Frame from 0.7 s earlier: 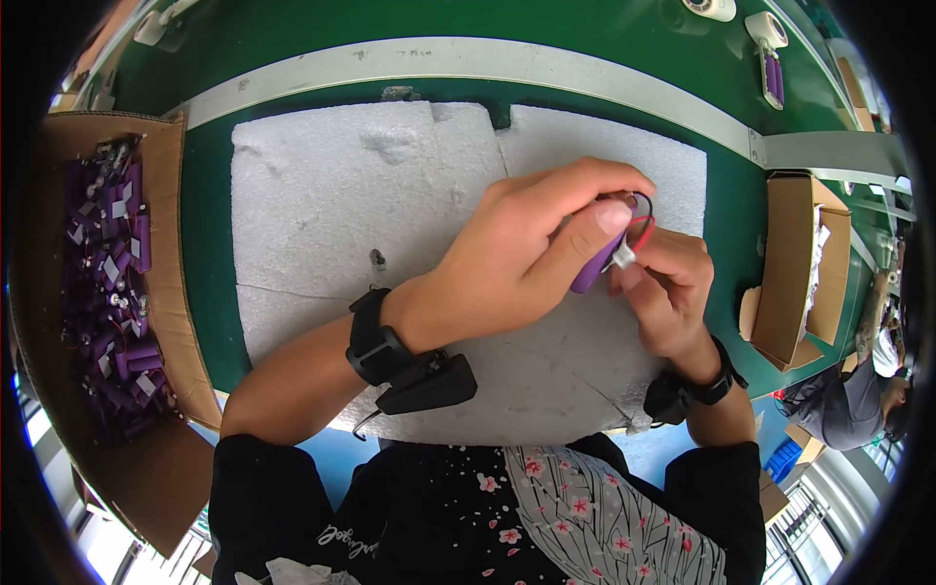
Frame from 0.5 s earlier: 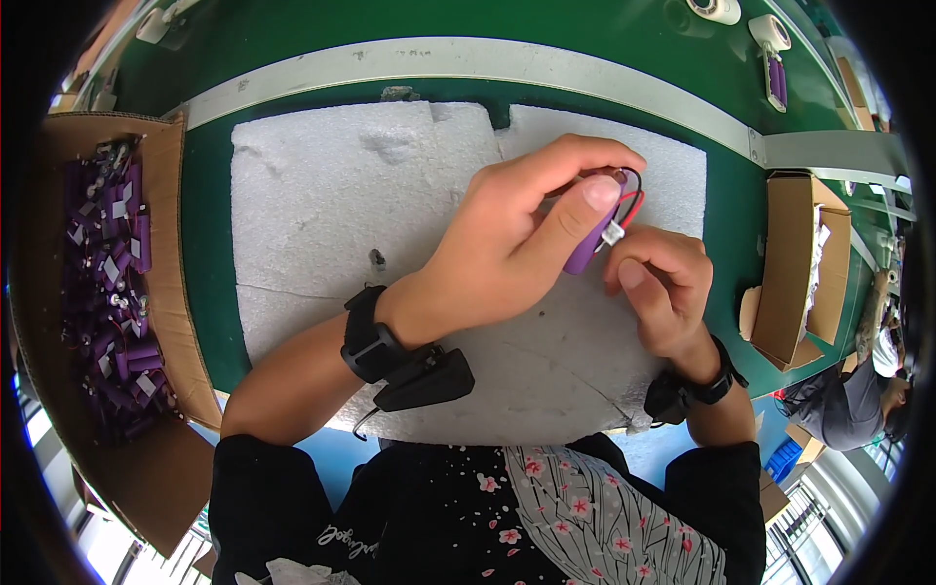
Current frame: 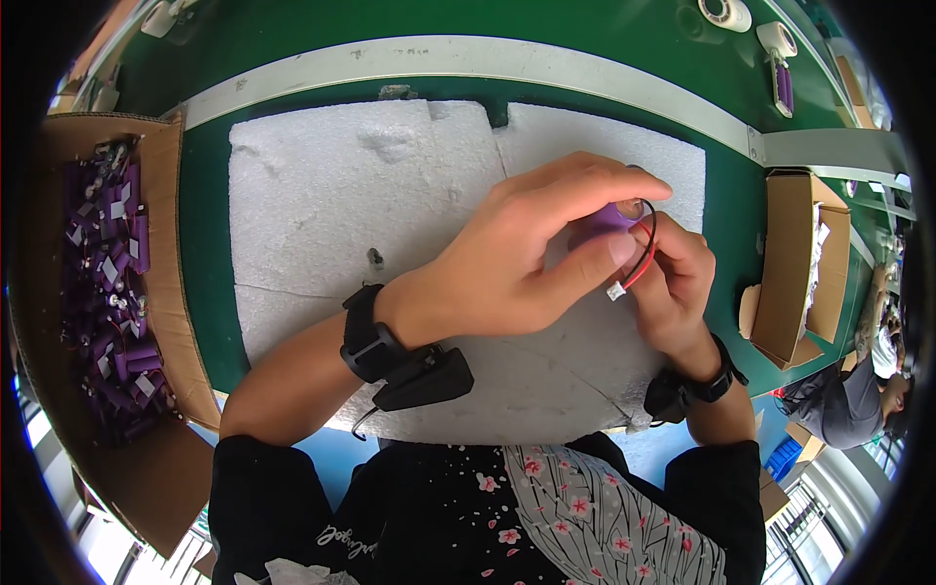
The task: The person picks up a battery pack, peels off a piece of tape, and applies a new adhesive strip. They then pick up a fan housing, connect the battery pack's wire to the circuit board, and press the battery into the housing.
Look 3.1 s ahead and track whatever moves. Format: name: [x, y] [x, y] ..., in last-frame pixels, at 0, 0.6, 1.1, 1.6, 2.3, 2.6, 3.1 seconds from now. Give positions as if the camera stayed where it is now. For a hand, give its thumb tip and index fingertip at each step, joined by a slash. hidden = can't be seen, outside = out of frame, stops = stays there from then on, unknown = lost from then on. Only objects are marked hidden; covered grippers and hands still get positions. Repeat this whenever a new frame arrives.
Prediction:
purple battery pack with wires: [608, 219] [614, 210] [606, 211] [600, 222] [599, 223] [598, 220] [606, 244]
left hand: [619, 245]/[665, 198] [597, 247]/[654, 172] [583, 248]/[650, 170] [579, 247]/[659, 194] [550, 256]/[641, 207] [558, 251]/[640, 214] [571, 251]/[665, 223]
right hand: [619, 252]/[618, 256] [624, 250]/[633, 262] [625, 244]/[628, 257] [609, 251]/[615, 258] [596, 262]/[602, 258] [590, 271]/[599, 266] [593, 266]/[589, 248]

